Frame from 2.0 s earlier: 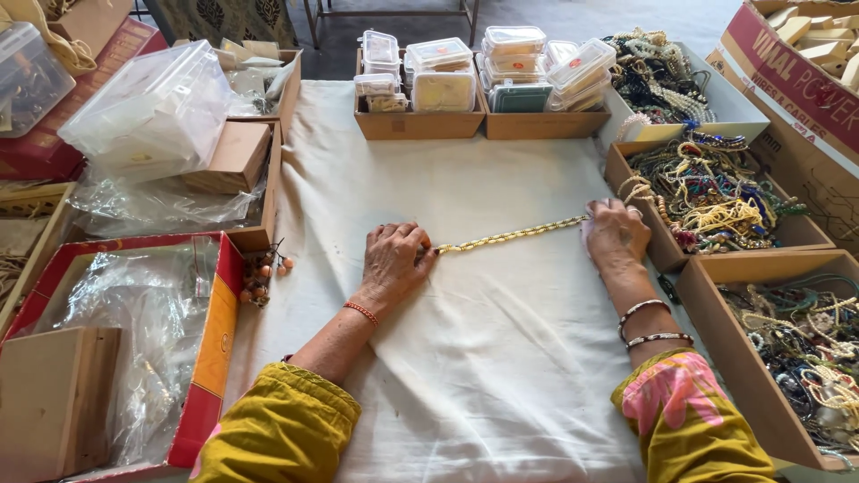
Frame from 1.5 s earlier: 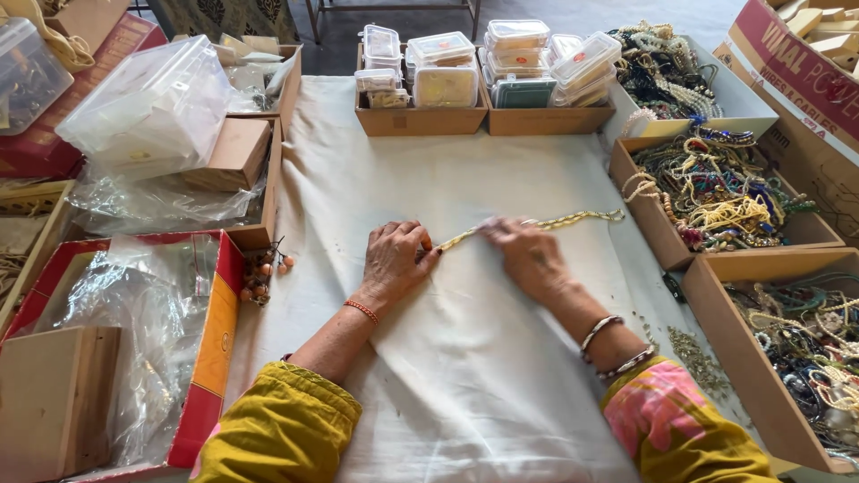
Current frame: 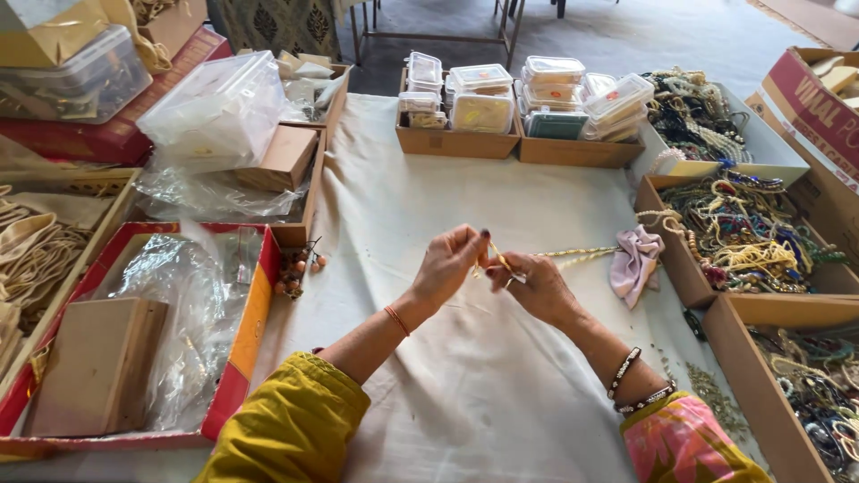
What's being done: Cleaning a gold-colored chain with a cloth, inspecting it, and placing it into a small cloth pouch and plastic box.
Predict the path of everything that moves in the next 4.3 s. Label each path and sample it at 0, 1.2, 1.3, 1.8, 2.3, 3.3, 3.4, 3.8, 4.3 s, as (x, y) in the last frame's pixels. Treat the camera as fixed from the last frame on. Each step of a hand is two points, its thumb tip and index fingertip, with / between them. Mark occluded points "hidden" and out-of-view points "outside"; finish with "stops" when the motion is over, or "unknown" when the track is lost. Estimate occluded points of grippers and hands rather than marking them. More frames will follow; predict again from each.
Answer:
gold beaded chain: (530, 256) (506, 274) (489, 257) (469, 245) (516, 254) (473, 189) (483, 223) (525, 220) (515, 222)
left hand: (479, 232)/(478, 246) (514, 256)/(523, 273) (492, 202)/(508, 220) (435, 115)/(455, 110) (518, 166)/(529, 197) (382, 98)/(397, 72) (438, 127)/(464, 106) (537, 221)/(535, 227) (530, 197)/(535, 215)
right hand: (499, 278)/(497, 255) (539, 241)/(543, 239) (540, 242)/(541, 240) (530, 260)/(523, 259) (523, 207)/(515, 194) (560, 194)/(552, 188) (554, 204)/(541, 194) (572, 180)/(581, 163) (611, 192)/(608, 161)

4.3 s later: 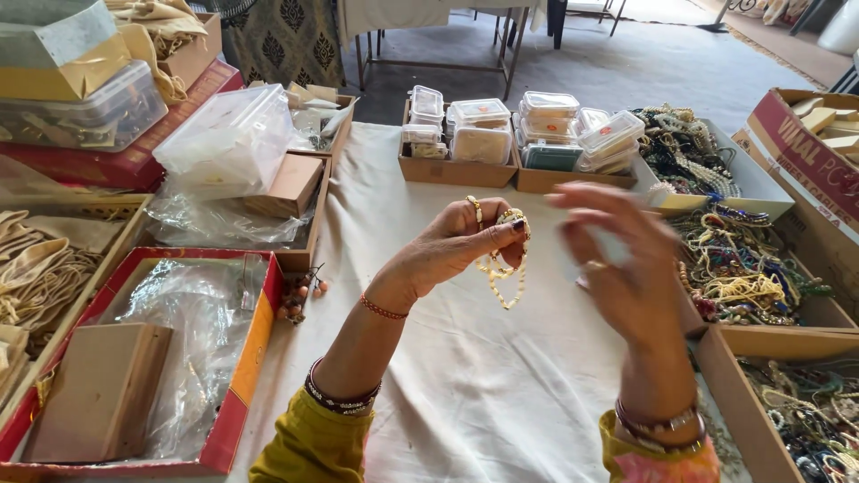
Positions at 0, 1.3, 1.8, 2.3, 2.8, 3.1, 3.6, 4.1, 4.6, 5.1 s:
gold beaded chain: (503, 248) (500, 251) (525, 228) (487, 210) (454, 199) (461, 184) (431, 186) (486, 175) (488, 227) (507, 238)
left hand: (517, 225)/(523, 242) (510, 235)/(512, 250) (508, 221)/(506, 230) (462, 174)/(480, 175) (427, 157)/(442, 142) (459, 169)/(464, 148) (399, 149)/(413, 131) (421, 164)/(431, 165) (490, 192)/(507, 188) (527, 258)/(534, 247)
right hand: (593, 222)/(590, 193) (521, 252)/(503, 209) (558, 213)/(565, 166) (522, 225)/(514, 194) (492, 244)/(479, 229) (502, 217)/(490, 211) (509, 218)/(504, 215) (613, 165)/(602, 169) (505, 247)/(502, 234) (528, 220)/(533, 213)

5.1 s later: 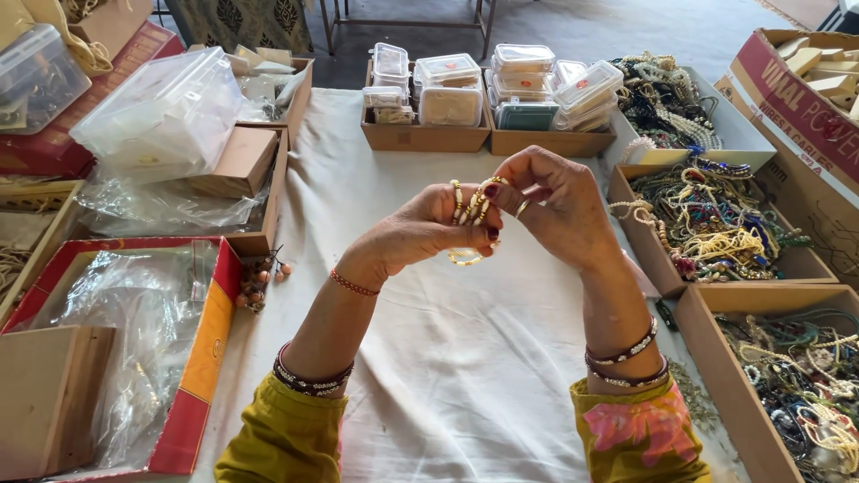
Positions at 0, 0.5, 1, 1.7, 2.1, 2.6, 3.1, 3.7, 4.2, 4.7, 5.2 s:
gold beaded chain: (471, 212) (464, 199) (465, 204) (454, 199) (459, 200) (461, 213) (485, 182) (467, 190) (492, 190) (485, 187) (453, 177)
left hand: (492, 233)/(499, 221) (479, 215)/(485, 206) (478, 233)/(481, 219) (468, 218)/(479, 205) (470, 225)/(476, 217) (466, 236)/(476, 227) (468, 203)/(473, 178) (468, 192)/(470, 158) (466, 203)/(461, 166) (456, 197)/(467, 151) (439, 167)/(434, 133)
right hand: (493, 191)/(498, 184) (480, 231)/(460, 161) (486, 218)/(468, 163) (473, 224)/(457, 182) (467, 218)/(455, 187) (471, 220)/(449, 195) (499, 183)/(498, 163) (474, 208)/(463, 182) (501, 184)/(498, 142) (507, 176)/(508, 141) (477, 198)/(472, 157)

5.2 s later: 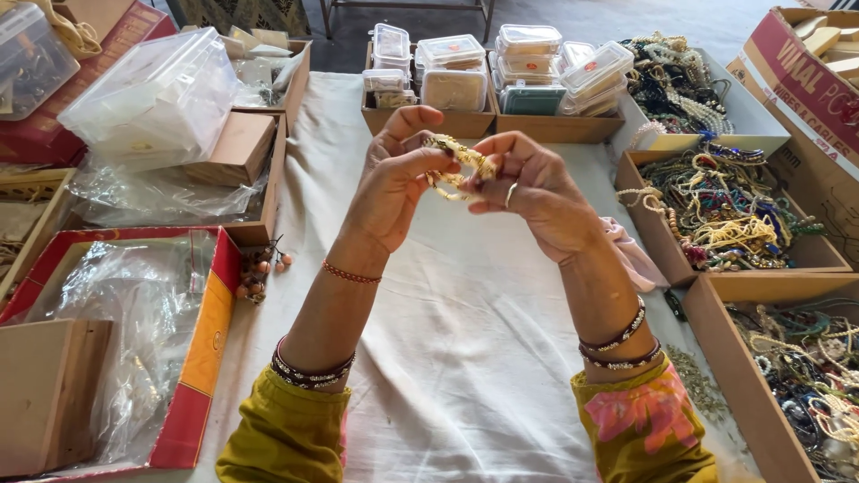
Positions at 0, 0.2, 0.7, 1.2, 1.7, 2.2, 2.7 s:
gold beaded chain: (459, 164) (472, 172) (491, 219) (523, 207) (505, 231) stops
left hand: (446, 153)/(440, 117) (454, 168)/(454, 138) (457, 220)/(460, 199) (431, 207)/(429, 200) (431, 208)/(429, 198) stops
right hand: (484, 184)/(479, 142) (499, 170)/(498, 138) (497, 203)/(495, 185) (529, 200)/(524, 182) (504, 189)/(507, 178) (530, 220)/(542, 198) (576, 230)/(584, 207)

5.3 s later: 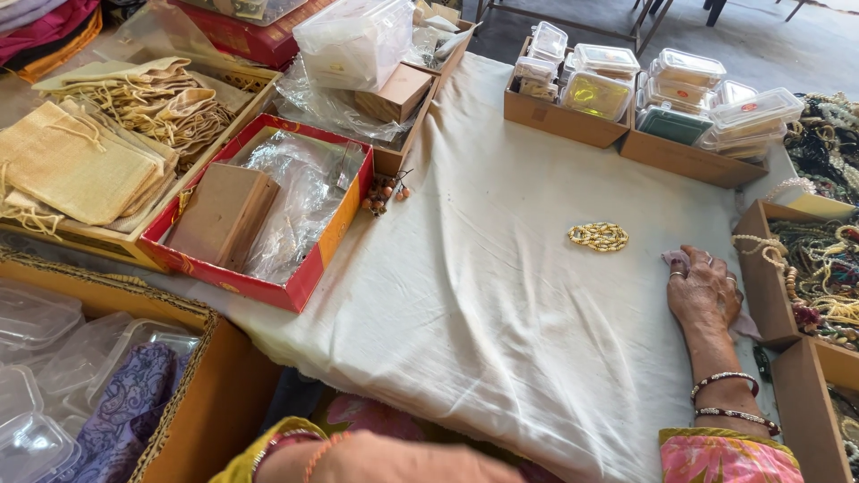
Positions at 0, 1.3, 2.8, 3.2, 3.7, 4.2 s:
left hand: outside (306, 132)/(298, 129) (204, 93)/(212, 98) (222, 98)/(231, 95) (227, 109)/(227, 95) (224, 63)/(221, 66)

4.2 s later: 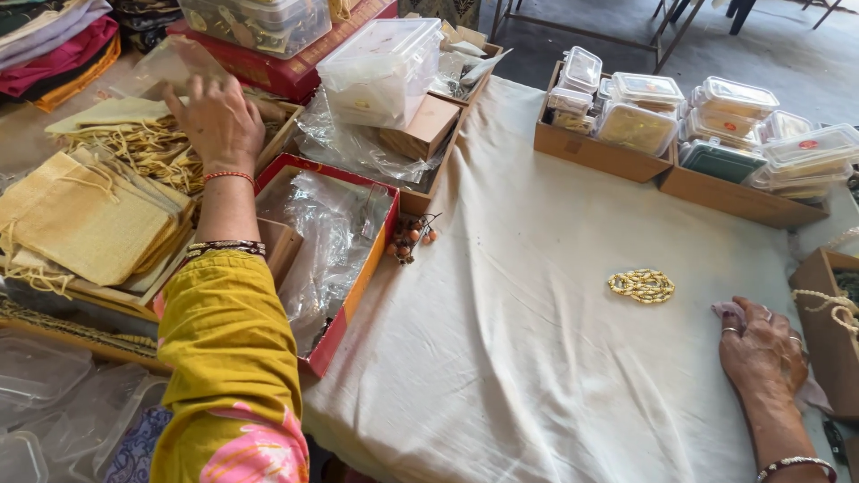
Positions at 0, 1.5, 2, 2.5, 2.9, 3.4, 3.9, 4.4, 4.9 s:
gold beaded chain: (642, 286) (642, 286) (642, 286) (642, 286) (642, 286) (642, 286) (619, 291) (614, 292) (586, 287)
small beige drawstring pouch: hidden (562, 251) (585, 278) (589, 278) (593, 290) (579, 247) (573, 265) (566, 272) (567, 270)
left hand: (237, 96)/(234, 99) (571, 278)/(564, 274) (587, 299)/(581, 295) (593, 303)/(595, 300) (580, 300)/(586, 283) (562, 265)/(567, 241) (574, 295)/(587, 282) (578, 309)/(590, 294) (586, 305)/(590, 286)
right hand: (728, 314)/(740, 299) (675, 309)/(688, 287) (618, 320)/(625, 292) (606, 325)/(610, 300) (596, 331)/(593, 316) (653, 313)/(664, 280) (627, 303)/(620, 277) (633, 304)/(617, 283) (597, 304)/(598, 288)

